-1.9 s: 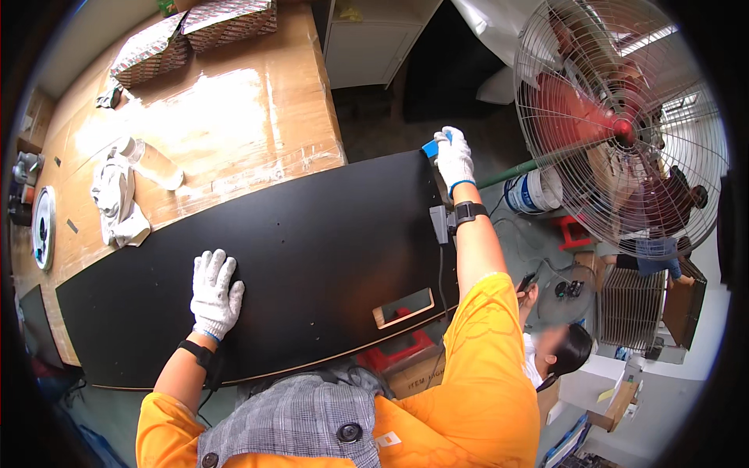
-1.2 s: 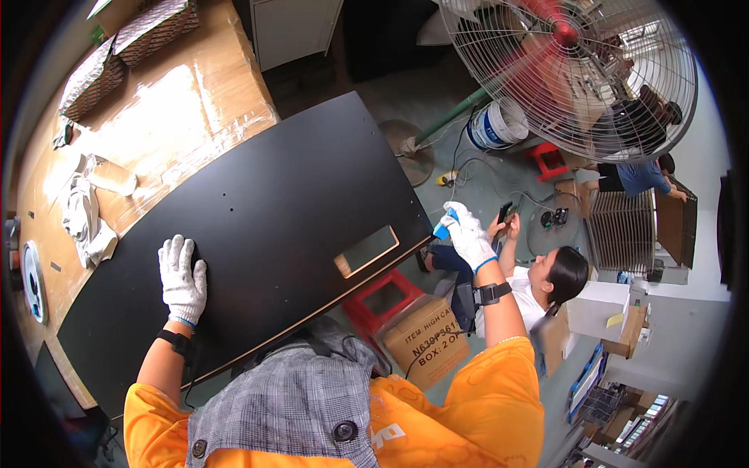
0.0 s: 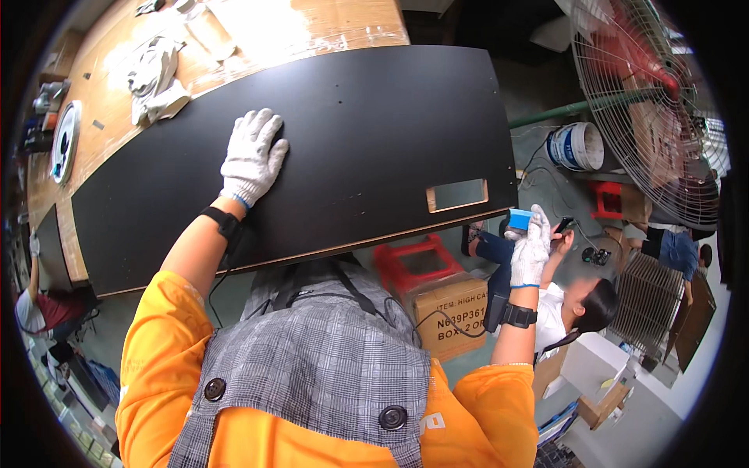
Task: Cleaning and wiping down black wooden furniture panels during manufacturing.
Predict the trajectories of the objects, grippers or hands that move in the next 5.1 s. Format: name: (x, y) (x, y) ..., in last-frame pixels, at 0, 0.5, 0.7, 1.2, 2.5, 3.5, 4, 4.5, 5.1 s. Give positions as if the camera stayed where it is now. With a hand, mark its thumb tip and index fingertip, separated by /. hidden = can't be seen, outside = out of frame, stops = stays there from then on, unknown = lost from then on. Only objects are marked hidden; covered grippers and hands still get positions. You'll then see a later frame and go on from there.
long black wooden panel with cutout: (322, 158) (322, 158) (322, 158) (322, 158) (322, 158) (322, 158) (214, 187) (176, 188) (134, 142)
blue sponge applicator block: (518, 220) (450, 245) (388, 244) (235, 207) (86, 129) (76, 145) stops
left hand: (280, 142)/(277, 118) (251, 229)/(249, 198) (209, 266)/(201, 239) (143, 285)/(127, 270) (99, 238)/(94, 223) (97, 248)/(91, 233) (96, 275)/(91, 263) (73, 278)/(69, 267) (44, 260)/(45, 248)
right hand: (536, 217)/(534, 206) (477, 241)/(477, 221) (419, 233)/(419, 210) (251, 175)/(254, 158) (89, 143)/(91, 130) (198, 269)/(194, 275) (219, 263)/(219, 259) (153, 270)/(158, 266) (104, 163)/(111, 159)

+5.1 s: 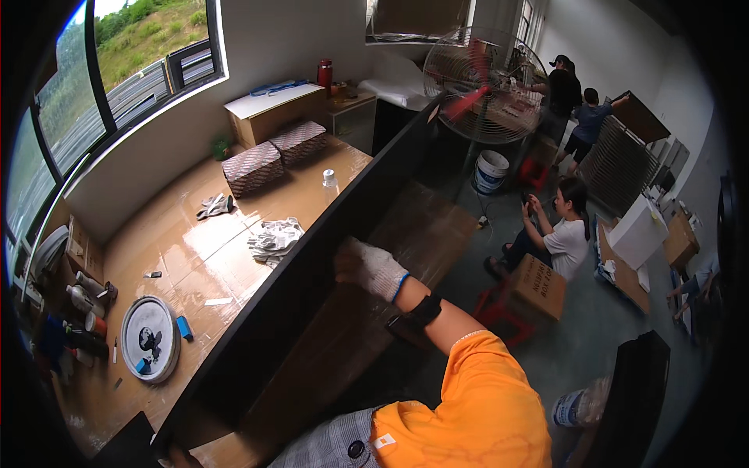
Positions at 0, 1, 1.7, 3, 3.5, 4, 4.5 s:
long black wooden panel with cutout: (314, 271) (334, 242) (379, 285) (365, 318) (342, 339) stops
left hand: (169, 443)/(164, 433) (173, 408)/(167, 406) (165, 396)/(165, 397) (246, 365)/(225, 356) (299, 349)/(285, 331) (292, 353)/(280, 336) (302, 343)/(289, 331)
right hand: (350, 240)/(343, 247) (396, 226)/(378, 228) (452, 279)/(452, 291) (426, 285)/(438, 268) (403, 311)/(402, 285) (499, 232)/(512, 223) (429, 258)/(423, 241)

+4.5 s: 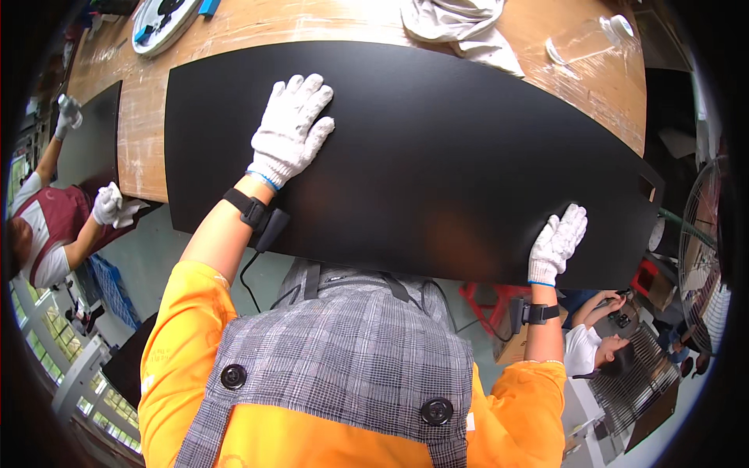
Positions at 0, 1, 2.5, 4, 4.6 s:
white wiping cloth: (459, 23) (466, 5) (346, 225) (350, 237) (347, 235)
left hand: (328, 119)/(330, 90) (244, 143)/(232, 118) (247, 125)/(231, 103) (234, 132)/(218, 112) (237, 131)/(221, 110)
right hand: (554, 220)/(574, 206) outside (337, 249)/(327, 226) (336, 255)/(343, 252) (332, 257)/(338, 251)

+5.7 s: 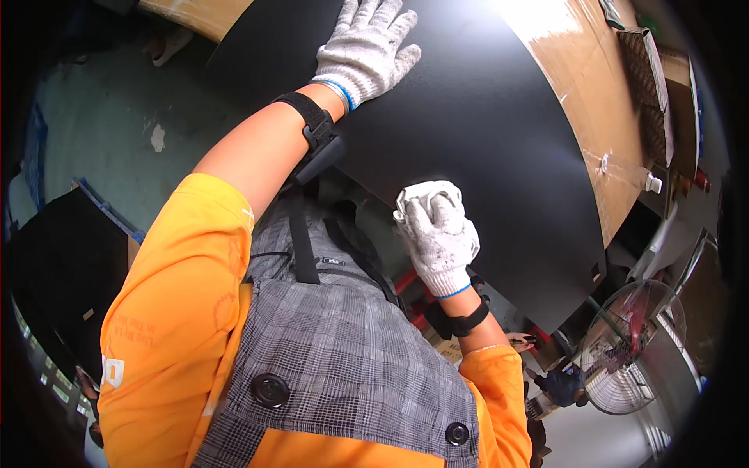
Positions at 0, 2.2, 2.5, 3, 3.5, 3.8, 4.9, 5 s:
white wiping cloth: (431, 202) (438, 220) (439, 219) (433, 212) (495, 252) (467, 222) (510, 267) (495, 264)
right hand: (410, 225)/(415, 204) (413, 226)/(427, 219) (415, 231)/(427, 225) (408, 226)/(422, 219) (494, 246)/(501, 241) (427, 221)/(449, 200) (524, 248)/(529, 244) (503, 244)/(511, 240)

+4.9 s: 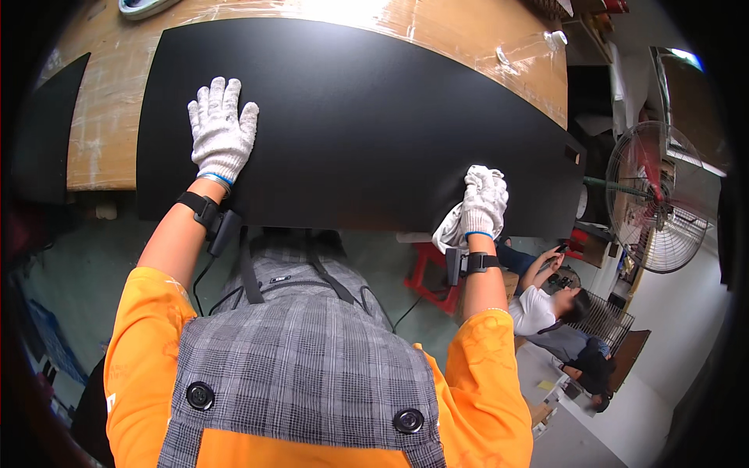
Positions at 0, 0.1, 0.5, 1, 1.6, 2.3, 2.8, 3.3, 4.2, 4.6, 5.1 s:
white wiping cloth: (470, 205) (454, 211) (459, 219) (385, 189) (196, 105) (256, 116) (439, 197) (481, 192) (561, 164) (558, 180) (524, 221)
left hand: (249, 106)/(232, 81) (248, 108)/(231, 83) (256, 108)/(240, 82) (246, 172)/(245, 141) (174, 201)/(161, 184) (149, 209)/(132, 196) (257, 140)/(249, 109) (245, 146)/(244, 114) (384, 118)/(384, 90) (401, 116)/(397, 88) (403, 111)/(397, 84)
right hand: (471, 181)/(475, 174) (450, 189)/(456, 181) (473, 193)/(479, 188) (403, 138)/(412, 120) (177, 52)/(184, 28) (246, 84)/(244, 60) (447, 162)/(460, 158) (492, 152)/(507, 152) (574, 142)/(578, 145) (574, 162)/(577, 164) (542, 205)/(550, 214)

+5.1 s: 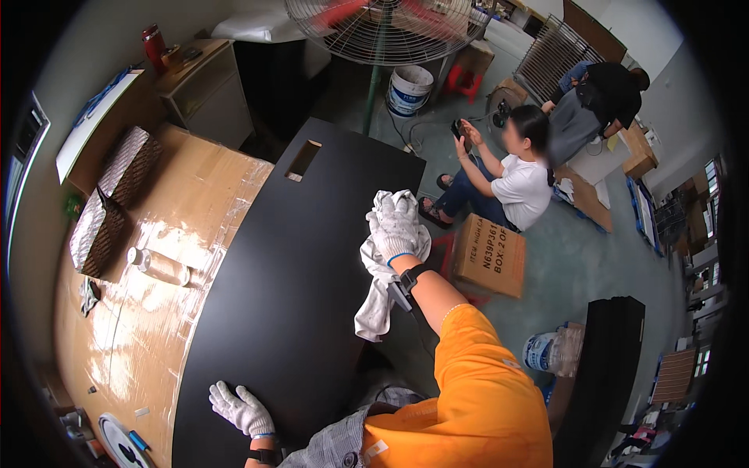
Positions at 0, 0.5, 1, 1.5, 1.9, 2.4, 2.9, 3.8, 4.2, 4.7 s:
blue sponge applicator block: (138, 441) (138, 441) (138, 441) (138, 441) (138, 441) (138, 441) (138, 441) (137, 440) outside outside
white wiping cloth: (386, 248) (396, 223) (412, 187) (360, 304) (284, 435) (188, 376) (132, 382) (132, 382) (132, 382) hidden
left hand: (238, 389)/(218, 384) (244, 392)/(223, 384) (247, 393)/(225, 384) (284, 416)/(263, 406) outside outside outside outside outside outside
right hand: (372, 215)/(388, 197) (382, 204)/(397, 189) (402, 163)/(413, 152) (338, 292)/(335, 267) (287, 423)/(256, 402) (166, 328)/(143, 318) (145, 416)/(142, 396) (145, 450)/(139, 444) outside outside

